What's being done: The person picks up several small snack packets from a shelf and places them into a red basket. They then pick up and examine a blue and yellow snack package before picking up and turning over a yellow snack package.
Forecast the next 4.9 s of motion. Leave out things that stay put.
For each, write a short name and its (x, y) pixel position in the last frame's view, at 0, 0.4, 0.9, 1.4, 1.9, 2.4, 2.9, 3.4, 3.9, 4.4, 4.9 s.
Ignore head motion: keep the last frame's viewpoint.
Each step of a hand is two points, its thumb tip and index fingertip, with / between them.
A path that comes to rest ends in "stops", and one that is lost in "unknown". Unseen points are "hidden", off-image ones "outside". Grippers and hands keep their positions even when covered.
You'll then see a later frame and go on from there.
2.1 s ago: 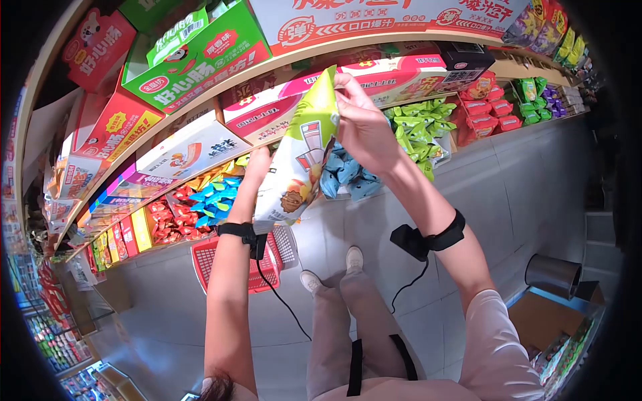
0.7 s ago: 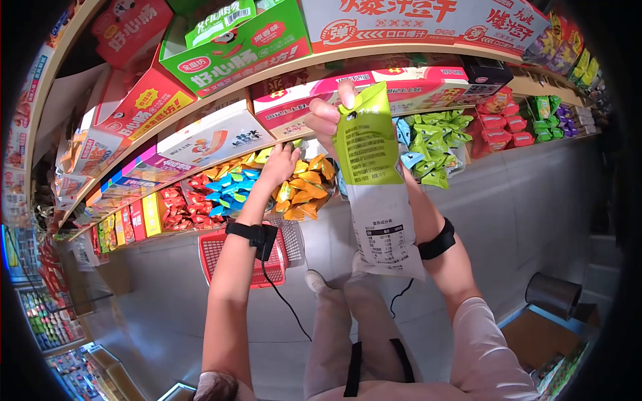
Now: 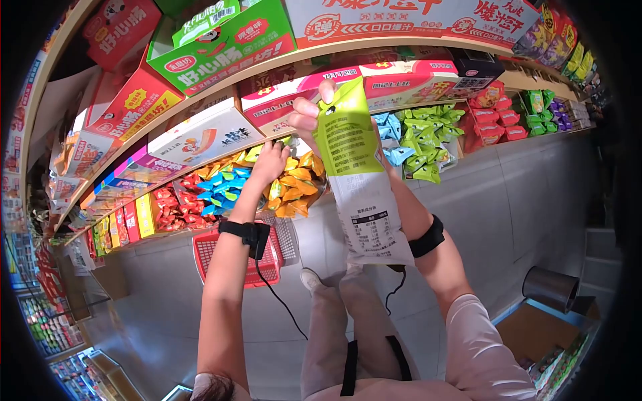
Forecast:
green and white snack bag: (359, 172) (360, 190) (331, 147) (304, 141) (298, 142) (304, 141) (298, 143) (303, 142) (298, 144) stops
left hand: (288, 151)/(281, 145) (286, 150)/(278, 145) (284, 150)/(274, 144) (284, 150)/(273, 140) (284, 152)/(280, 143) (267, 157)/(261, 156) (273, 148)/(266, 140) (263, 189)/(264, 177) (261, 224)/(262, 212) (265, 159)/(265, 156) (268, 162)/(267, 153)
right hand: (365, 118)/(333, 100) (366, 133)/(362, 123) (359, 150)/(357, 145) (322, 156)/(312, 142) (308, 141)/(300, 130) (310, 133)/(313, 134) (307, 145)/(305, 139) (310, 140)/(309, 135) (306, 140)/(304, 137) (284, 148)/(284, 149) (293, 134)/(292, 128)

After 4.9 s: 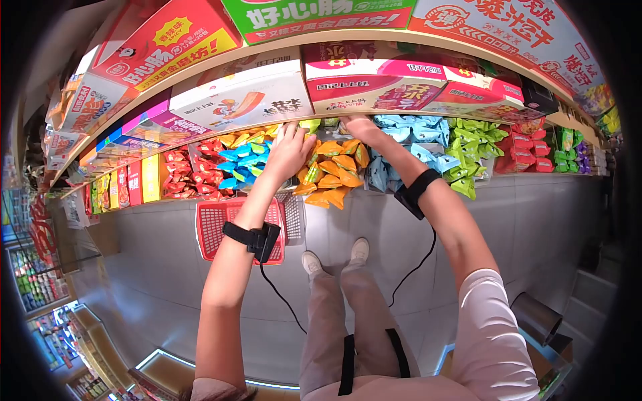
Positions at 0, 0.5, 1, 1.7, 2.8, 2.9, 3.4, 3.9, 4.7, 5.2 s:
long orange cookie package: (362, 155) (362, 155) (362, 155) (362, 155) (346, 158) (348, 162) (346, 153) (359, 159) (373, 151) (356, 199)
left hand: (308, 141)/(307, 131) (304, 209)/(301, 195) (305, 240)/(304, 231) (324, 285)/(322, 279) (329, 244)/(328, 236) (330, 246)/(328, 239) (329, 224)/(327, 220) (338, 210)/(336, 211) (341, 199)/(341, 206) (341, 271)/(349, 254)
right hand: (338, 115)/(337, 108) (328, 113)/(331, 108) (372, 140)/(368, 134) (357, 178)/(363, 169) (355, 180)/(348, 178) (358, 180)/(347, 176) (339, 182)/(344, 172) (347, 192)/(353, 172) (371, 162)/(380, 154) (345, 185)/(333, 185)

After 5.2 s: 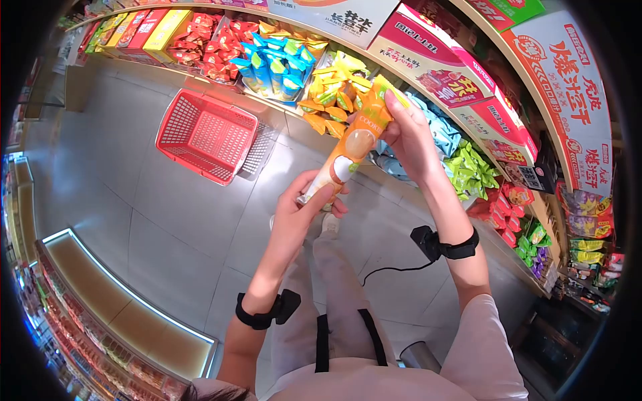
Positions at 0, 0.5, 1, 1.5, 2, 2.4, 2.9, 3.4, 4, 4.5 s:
long orange cookie package: (353, 145) (302, 142) (294, 151) (125, 350) hidden hidden hidden hidden hidden (187, 393)
left hand: (328, 183)/(339, 174) (292, 202)/(288, 182) (292, 217)/(286, 193) outside/(158, 385) unknown
right hand: (386, 98)/(367, 97) (300, 143)/(294, 117) (289, 155)/(285, 127) (120, 365)/(99, 299) unknown

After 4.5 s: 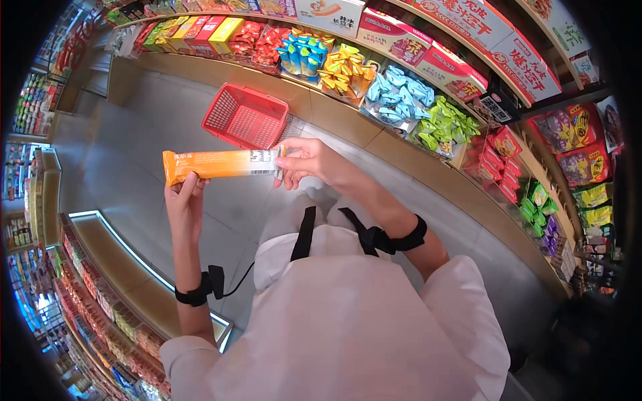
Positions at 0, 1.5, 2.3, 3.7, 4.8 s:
long orange cookie package: (223, 164) (172, 124) (168, 61) (237, 28) (203, 53)
left hand: (189, 175)/(190, 158) (136, 183)/(117, 126) (102, 121)/(108, 86) (138, 79)/(140, 47) (119, 70)/(136, 64)
right hand: (278, 160)/(273, 163) (279, 99)/(271, 26) (286, 48)/outside (357, 51)/outside (314, 48)/(311, 14)

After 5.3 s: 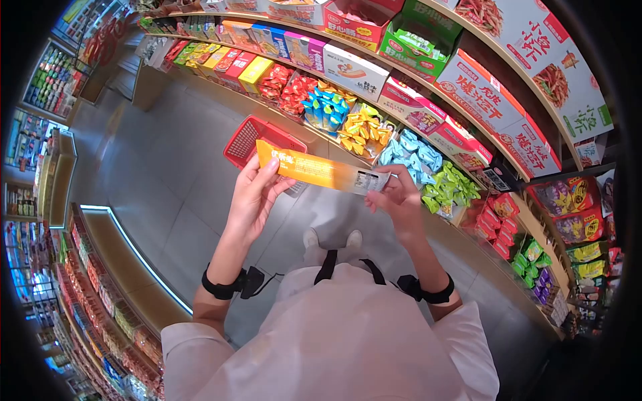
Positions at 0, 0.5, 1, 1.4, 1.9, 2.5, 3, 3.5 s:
long orange cookie package: (321, 171) (353, 180) (341, 213) (315, 210) (293, 208) (295, 207) (305, 208) (304, 211)
left hand: (272, 157)/(282, 145) (301, 197)/(301, 166) (266, 244)/(261, 227) (232, 243)/(227, 232) (212, 245)/(202, 233) (250, 213)/(251, 206) (251, 208)/(252, 203) (228, 217)/(227, 211)
right hand: (368, 196)/(375, 172) (406, 207)/(424, 172) (412, 224)/(437, 188) (389, 218)/(409, 177) (370, 211)/(386, 166) (342, 215)/(342, 189) (354, 212)/(357, 188) (369, 212)/(375, 177)

